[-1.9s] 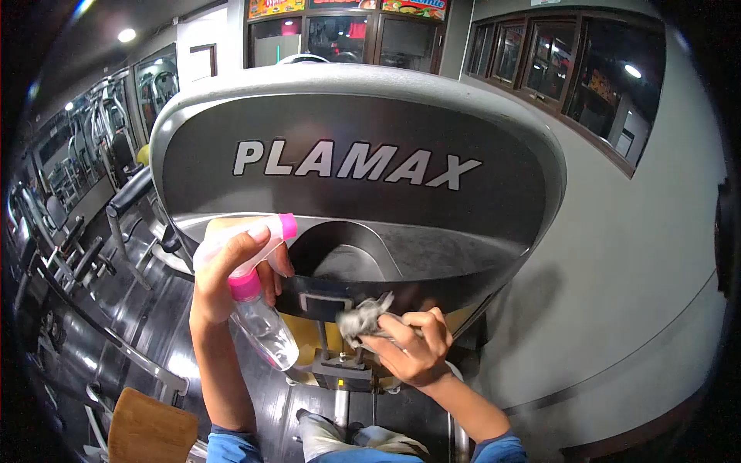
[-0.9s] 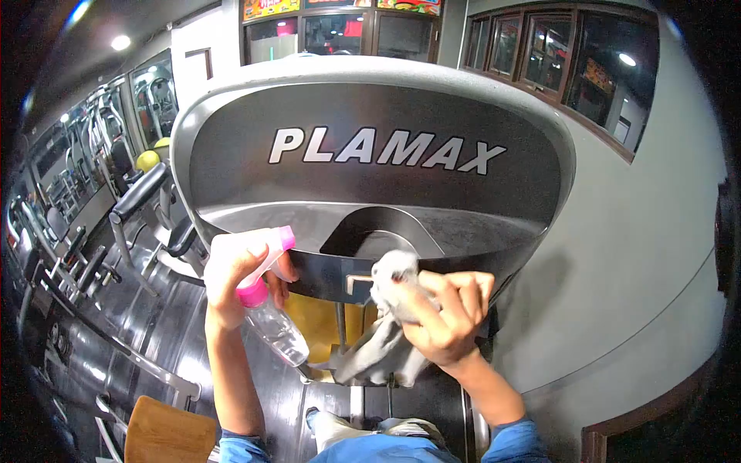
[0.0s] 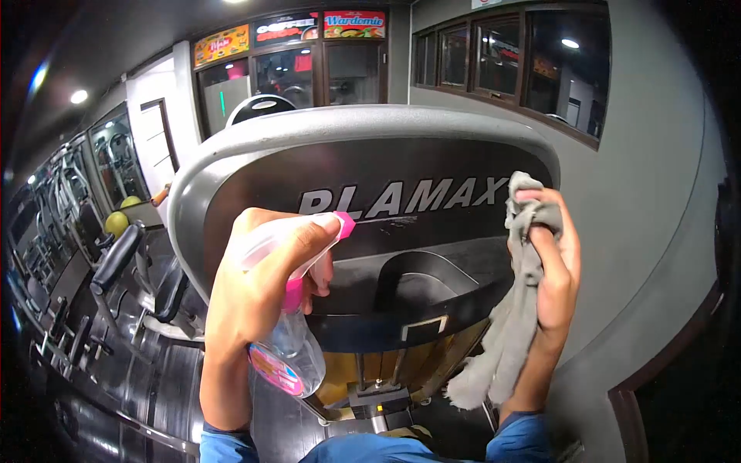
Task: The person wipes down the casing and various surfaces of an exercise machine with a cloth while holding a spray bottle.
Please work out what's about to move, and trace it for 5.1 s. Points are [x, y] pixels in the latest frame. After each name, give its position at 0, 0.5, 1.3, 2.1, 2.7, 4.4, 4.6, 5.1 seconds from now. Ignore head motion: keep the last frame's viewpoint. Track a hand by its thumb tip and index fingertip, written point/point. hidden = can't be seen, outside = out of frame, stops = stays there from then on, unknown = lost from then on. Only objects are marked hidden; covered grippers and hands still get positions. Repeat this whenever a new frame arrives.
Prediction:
clear spray bottle with pink nozzle: [285, 324] [268, 322] [277, 324] [270, 325] [251, 296] [210, 206] [205, 211] [207, 223]
gray cleaning cloth: [515, 289] [479, 283] [453, 245] [441, 215] [401, 188] [394, 183] [354, 169] [354, 234]
left hand: [333, 221]/[330, 272] [295, 228]/[314, 286] [274, 235]/[301, 290] [263, 237]/[295, 288] [242, 200]/[286, 258] [240, 100]/[257, 162] [236, 108]/[250, 168] [232, 116]/[251, 169]
right hand: [532, 224]/[518, 197] [466, 236]/[453, 227] [424, 198]/[414, 189] [456, 161]/[436, 145] [401, 119]/[392, 103] [360, 100]/[367, 105] [324, 119]/[316, 111] [361, 208]/[352, 204]

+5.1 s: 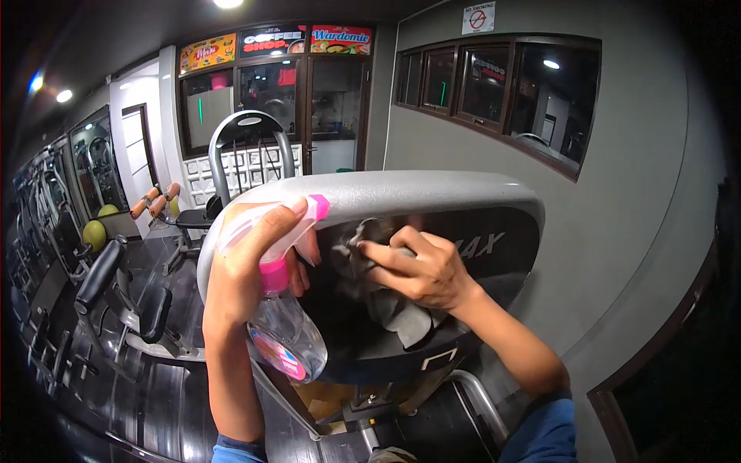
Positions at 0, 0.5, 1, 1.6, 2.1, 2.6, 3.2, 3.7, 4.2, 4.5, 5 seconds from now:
clear spray bottle with pink nozzle: [280, 307] [278, 382] [288, 391] [290, 389] [285, 391] [287, 392] [291, 395] [333, 427] [312, 413] stops
gray cleaning cloth: [382, 289] [393, 314] [412, 312] [401, 310] [400, 317] [363, 337] [510, 353] [433, 398] [377, 375] [384, 373] [363, 372]
left hand: [298, 203]/[311, 250] [289, 292]/[308, 337] [306, 312]/[318, 352] [315, 318]/[327, 355] [313, 325]/[325, 359] [304, 331]/[321, 359] [314, 339]/[320, 366] [355, 387]/[350, 402] [318, 370]/[328, 380] stops
right hand: [387, 266]/[381, 264] [383, 301]/[379, 293] [417, 293]/[405, 293] [410, 321]/[395, 299] [419, 323]/[393, 312] [365, 343]/[347, 331] [531, 333]/[537, 301] [452, 389]/[481, 358] [382, 380]/[377, 372] [389, 374]/[397, 360] [377, 384]/[368, 368]

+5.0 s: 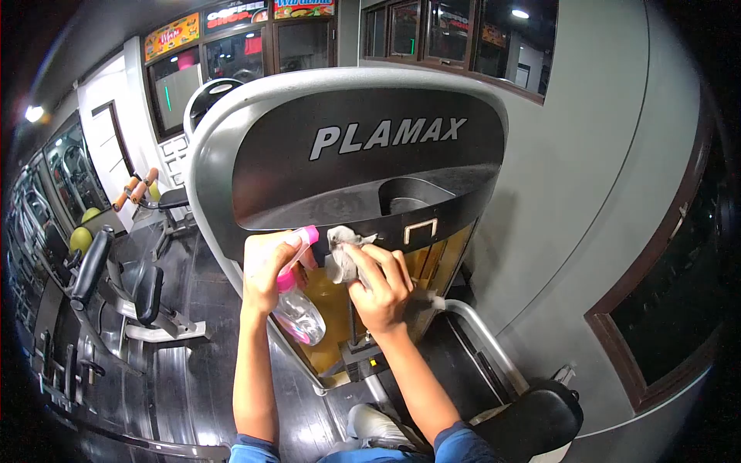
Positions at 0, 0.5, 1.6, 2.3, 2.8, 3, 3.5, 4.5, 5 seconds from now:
clear spray bottle with pink nozzle: [292, 300] [294, 298] [236, 290] [234, 282] [232, 285] [232, 284] [207, 257] [204, 244] [203, 247]
gray cleaning cloth: [345, 257] [332, 264] [303, 268] [315, 270] [317, 257] [287, 251] [314, 244] [330, 203] [299, 196]
left hand: [293, 240]/[308, 263] [293, 241]/[308, 265] [246, 253]/[254, 271] [237, 250]/[253, 264] [239, 249]/[254, 265] [237, 249]/[253, 266] [211, 203]/[225, 229] [200, 194]/[228, 213] [193, 202]/[225, 218]
right hand: [362, 274]/[349, 247] [351, 269]/[341, 247] [319, 281]/[302, 256] [350, 262]/[351, 235] [330, 208]/[338, 191] [301, 211]/[307, 202] [346, 209]/[336, 175] [344, 145]/[341, 124] [308, 148]/[301, 125]

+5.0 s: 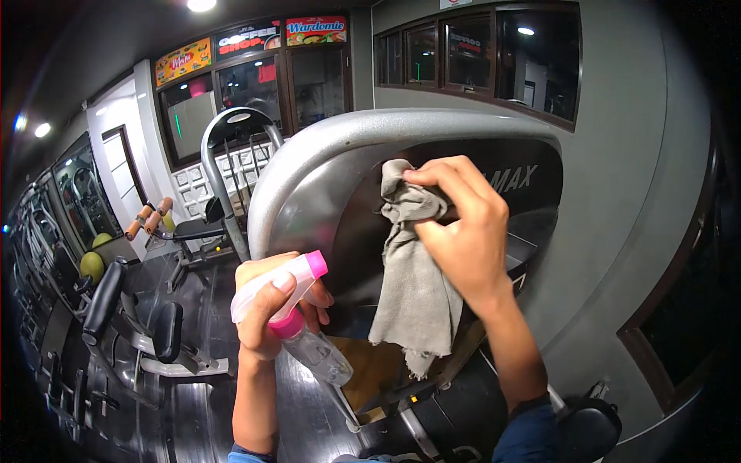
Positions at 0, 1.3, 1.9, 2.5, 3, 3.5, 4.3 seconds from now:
clear spray bottle with pink nozzle: [301, 338] [223, 272] [221, 192] [220, 219] [220, 227] [218, 241] [220, 272]
gray cleaning cloth: [413, 266] [387, 236] [411, 194] [380, 158] [335, 172] [335, 243] [354, 237]
left hand: [285, 283]/[318, 294] [218, 164]/[263, 210] [259, 102]/[279, 144] [239, 141]/[265, 189] [236, 151]/[265, 194] [227, 157]/[266, 208] [246, 211]/[255, 253]
right hand: [418, 208]/[414, 181] [412, 191]/[373, 153] [411, 124]/[404, 102] [344, 119]/[341, 111] [354, 168]/[318, 137] [374, 253]/[329, 219] [383, 233]/[364, 185]

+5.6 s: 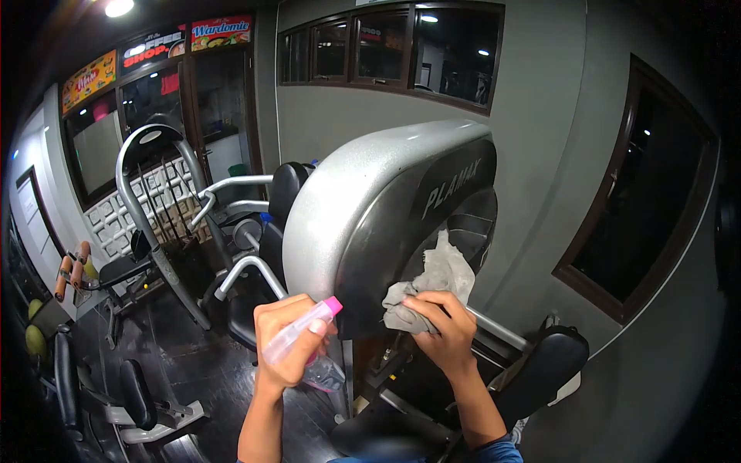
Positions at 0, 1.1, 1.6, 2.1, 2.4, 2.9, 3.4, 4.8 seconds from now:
clear spray bottle with pink nozzle: [310, 354] [338, 373] [341, 376] [303, 373] [264, 353] [237, 320] [239, 282] [257, 239]
gray cleaning cloth: [431, 284] [416, 329] [404, 323] [339, 357] [371, 314] [317, 303] [334, 286] [349, 190]
left hand: [323, 323]/[327, 331] [350, 349]/[350, 354] [334, 356]/[347, 352] [281, 342]/[309, 345] [242, 318]/[281, 323] [229, 276]/[267, 292] [244, 221]/[279, 248] [254, 175]/[281, 223]
right hand: [415, 318]/[405, 298] [434, 313]/[446, 299] [408, 318]/[414, 304] [358, 353]/[341, 339] [376, 294]/[375, 271] [362, 268]/[322, 230] [385, 259]/[344, 211] [361, 184]/[328, 163]

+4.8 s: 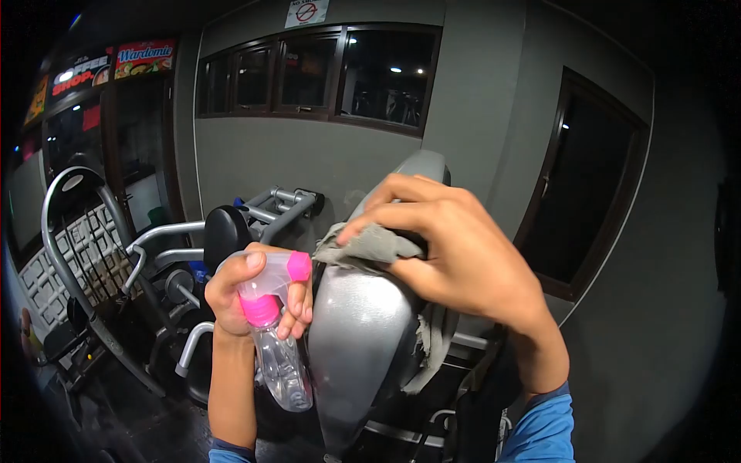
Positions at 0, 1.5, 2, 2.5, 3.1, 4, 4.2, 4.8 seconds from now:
clear spray bottle with pink nozzle: [272, 336] [232, 354] [251, 361] [247, 354] [252, 302] [261, 292] [265, 286] [278, 265]
gray cleaning cloth: [388, 260] [336, 387] [337, 404] [337, 409] [300, 422] [315, 308] [320, 290] [328, 266]
left hand: [246, 251]/[295, 307] [250, 312]/[274, 344] [263, 315]/[291, 349] [259, 311]/[284, 346] [277, 253]/[292, 284] [280, 259]/[292, 294] [284, 256]/[296, 289] [295, 232]/[312, 260]
right hand: [398, 252]/[355, 229] [362, 380]/[336, 361] [356, 400]/[336, 390] [363, 399]/[336, 391] [344, 402]/[363, 388] [330, 315]/[330, 288] [346, 272]/[353, 249] [353, 228]/[359, 217]

